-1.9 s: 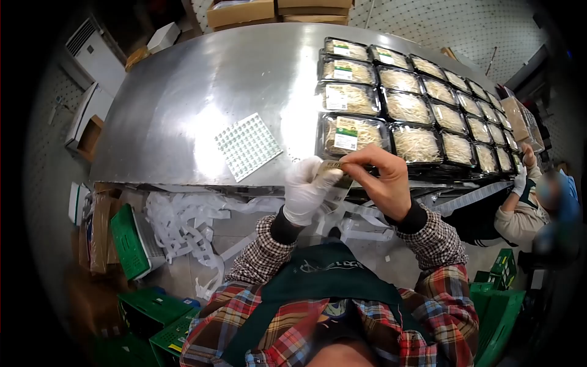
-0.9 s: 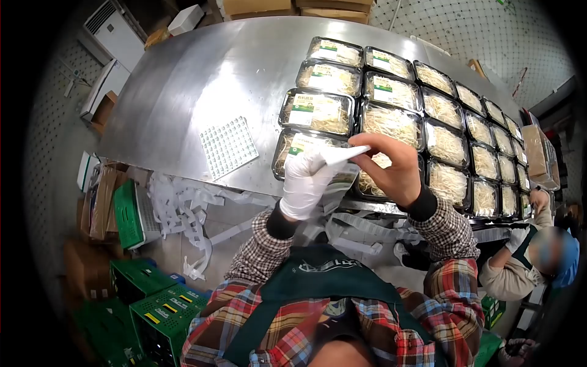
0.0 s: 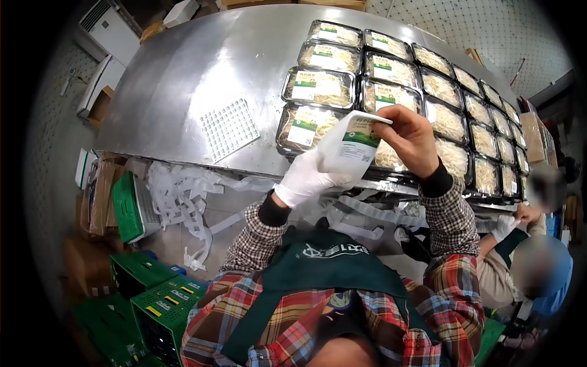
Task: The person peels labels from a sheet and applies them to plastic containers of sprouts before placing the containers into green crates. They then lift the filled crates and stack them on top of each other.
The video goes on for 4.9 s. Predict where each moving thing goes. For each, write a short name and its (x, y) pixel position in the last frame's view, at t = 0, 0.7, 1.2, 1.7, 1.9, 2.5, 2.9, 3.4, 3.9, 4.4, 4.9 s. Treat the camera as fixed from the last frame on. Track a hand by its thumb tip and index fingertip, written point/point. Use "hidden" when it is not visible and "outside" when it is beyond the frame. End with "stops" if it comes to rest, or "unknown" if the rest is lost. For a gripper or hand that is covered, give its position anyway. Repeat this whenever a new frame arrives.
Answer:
strip of label backing paper: (347, 151) (351, 165) (309, 156) (327, 205) (347, 216) (400, 187) (426, 186) (403, 173) (404, 159) (426, 161) (398, 141)
green and white product label: (360, 139) (418, 109) (384, 145) stops
green and white product label: hidden (329, 200) (298, 192) (329, 217) (349, 224) (446, 159) stops
green and white product label: hidden hidden hidden hidden hidden (422, 185) (447, 184) (421, 165) (442, 119) stops
green and white product label: hidden hidden hidden hidden hidden hidden hidden hidden (421, 151) (448, 144) (435, 85)
left hand: (347, 173)/(340, 142) (335, 176)/(338, 166) (286, 162)/(290, 166) (322, 225)/(308, 180) (345, 217)/(346, 215) (402, 200)/(403, 195) (454, 175)/(452, 169) (430, 152)/(423, 150) (422, 169)/(418, 161) (449, 138)/(446, 130) (419, 148)/(412, 144)
right hand: (378, 132)/(373, 111) (440, 105)/(432, 102) (373, 158)/(389, 130) (344, 221)/(355, 197) (368, 223)/(371, 215) (448, 152)/(460, 141) (466, 173)/(471, 166) (435, 162)/(435, 156) (441, 113)/(450, 104) (467, 134)/(470, 126) (438, 80)/(445, 73)

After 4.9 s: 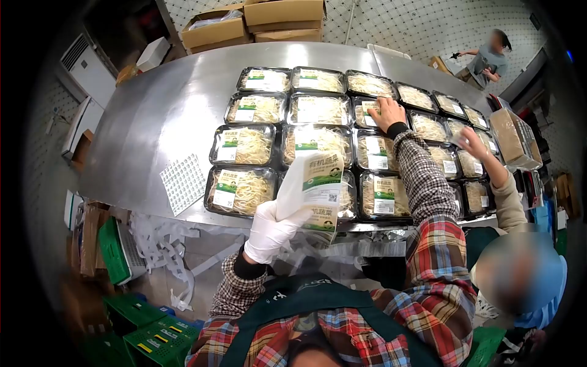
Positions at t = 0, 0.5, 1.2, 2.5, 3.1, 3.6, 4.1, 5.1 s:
strip of label backing paper: (314, 193) (322, 201) (321, 180) (367, 253) (376, 250) (384, 264) (384, 264) hidden
green and white product label: (323, 179) (330, 164) (362, 82) (373, 95) hidden hidden hidden hidden
left hand: (309, 211)/(309, 203) (326, 171)/(320, 152) (323, 205)/(323, 196) (374, 234)/(371, 232) (376, 230)/(373, 231) (300, 283)/(295, 276) outside/(395, 362) (431, 306)/(427, 307)
right hand: (372, 109)/(380, 99) (339, 162)/(336, 151) (362, 80)/(369, 71) (380, 297)/(378, 293) (362, 336)/(362, 332) outside outside outside

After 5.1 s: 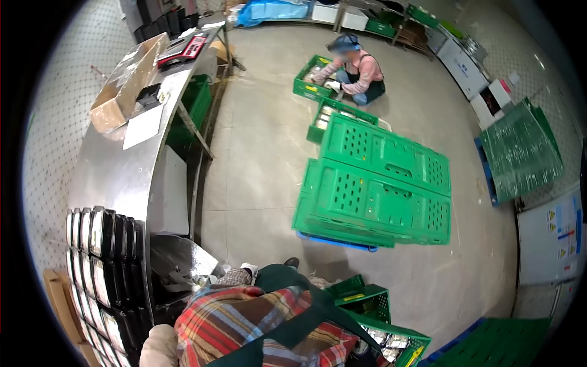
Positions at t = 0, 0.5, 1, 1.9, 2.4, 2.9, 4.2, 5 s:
strip of label backing paper: hidden hidden hidden hidden (184, 320) (215, 356) (192, 351) (121, 334)
left hand: (253, 264)/(255, 268) (211, 265)/(213, 269) (166, 342)/(167, 349) (166, 301)/(167, 299) (189, 321)/(190, 320) (229, 361)/(230, 359) (200, 362)/(202, 361) (141, 331)/(141, 329)
right hand: (335, 316)/(340, 314) (277, 257)/(277, 254) (218, 221)/(220, 220) (150, 226)/(143, 221) (170, 310)/(171, 321) (201, 340)/(203, 340) (187, 339)/(193, 337) (135, 329)/(125, 327)

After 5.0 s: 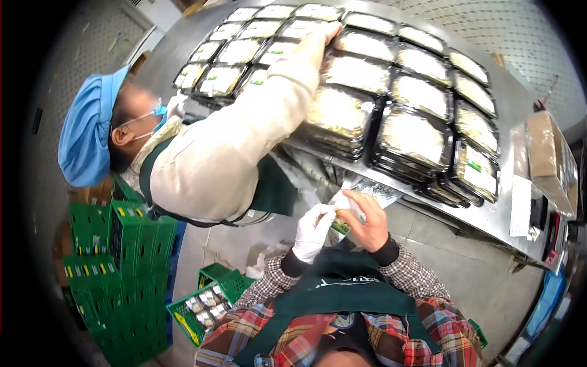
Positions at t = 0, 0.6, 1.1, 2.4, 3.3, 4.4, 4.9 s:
strip of label backing paper: (340, 218) (457, 238) (492, 269) (306, 217) (315, 137) (299, 137) (326, 105)
green and white product label: (341, 225) hidden hidden (310, 105) stops
green and white product label: hidden hidden hidden (311, 212) (334, 49) (337, 69) (337, 69)
green and white product label: hidden hidden hidden hidden (324, 127) (352, 30) (348, 41)
green and white product label: hidden hidden hidden hidden hidden (299, 126) (328, 89)
left hand: (332, 214)/(334, 211) (446, 232)/(443, 234) (491, 260)/(502, 245) (306, 229)/(310, 212) (311, 149)/(316, 147) (306, 153)/(306, 138) (326, 116)/(331, 115)
right hand: (339, 217)/(346, 194) (470, 239)/(464, 243) (490, 278)/(495, 276) (306, 106)/(318, 86) (343, 40)/(346, 41) (355, 19)/(360, 17) (338, 41)/(331, 38)

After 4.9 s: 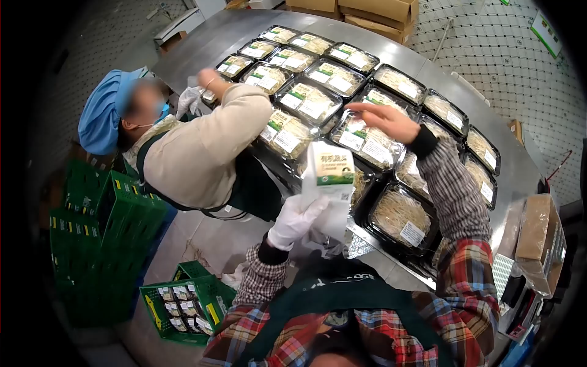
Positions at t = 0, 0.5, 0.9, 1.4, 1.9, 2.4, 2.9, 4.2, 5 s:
strip of label backing paper: (328, 188) (366, 173) (314, 199) (320, 189) (358, 302) (341, 259) (392, 262) (429, 230) (442, 234)
green and white product label: (334, 174) (367, 141) (385, 76) stops
green and white product label: hidden hidden (328, 227) (341, 212) (370, 296) (399, 213) (392, 210) stops
green and white product label: hidden hidden hidden hidden hidden (348, 238) (396, 220) (413, 167) (413, 167)
green and white product label: hidden hidden hidden hidden hidden hidden hidden (482, 144) (430, 136)
left hand: (325, 202)/(331, 197) (362, 168)/(361, 159) (321, 214)/(318, 207) (324, 210)/(314, 194) (355, 301)/(355, 295) (332, 271)/(335, 265) (385, 260)/(387, 250) (415, 245)/(417, 233) (441, 211)/(435, 194)
right hand: (360, 121)/(355, 109) (394, 112)/(391, 104) (388, 73)/(398, 64) (348, 220)/(342, 186) (363, 306)/(369, 301) (409, 212)/(414, 206) (404, 261)/(408, 254) (493, 143)/(490, 138) (459, 210)/(463, 201)

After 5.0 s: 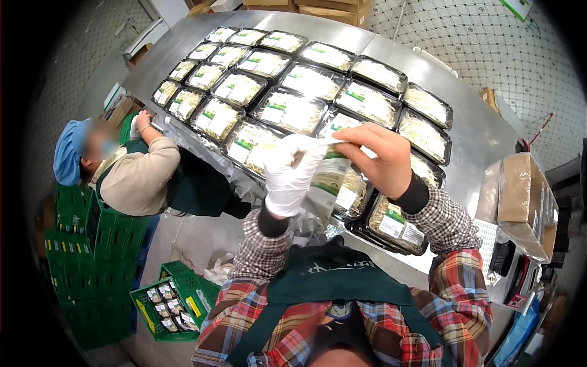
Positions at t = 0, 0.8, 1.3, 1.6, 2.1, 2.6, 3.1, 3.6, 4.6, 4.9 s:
strip of label backing paper: (327, 179) (315, 182) (384, 255) (372, 279) (349, 230) (417, 274) (369, 258) (306, 265) (403, 198) (331, 229)
green and white product label: (334, 154) (368, 70) stops
green and white product label: hidden (317, 169) (390, 225) (457, 192) (404, 177) stops
green and white product label: hidden hidden hidden (379, 263) (332, 200) (384, 212) (463, 228) (414, 124) (412, 127) (411, 128)
green and white product label: hidden hidden hidden hidden hidden hidden hidden (309, 262) (410, 181) (421, 91)
left hand: (323, 154)/(316, 138) (316, 205)/(315, 194) (379, 244)/(381, 229) (348, 285)/(349, 277) (341, 251)/(336, 241) (421, 259)/(429, 225) (373, 268)/(372, 236) (317, 275)/(307, 251) (404, 206)/(398, 188) (334, 241)/(329, 229)
right hand: (342, 148)/(340, 136) (359, 86)/(368, 80) (424, 237)/(427, 234) (480, 191)/(483, 183) (408, 200)/(417, 181) (435, 281)/(439, 282) (514, 266)/(516, 265) (423, 122)/(432, 113) (440, 160)/(445, 155) (434, 81)/(434, 81)

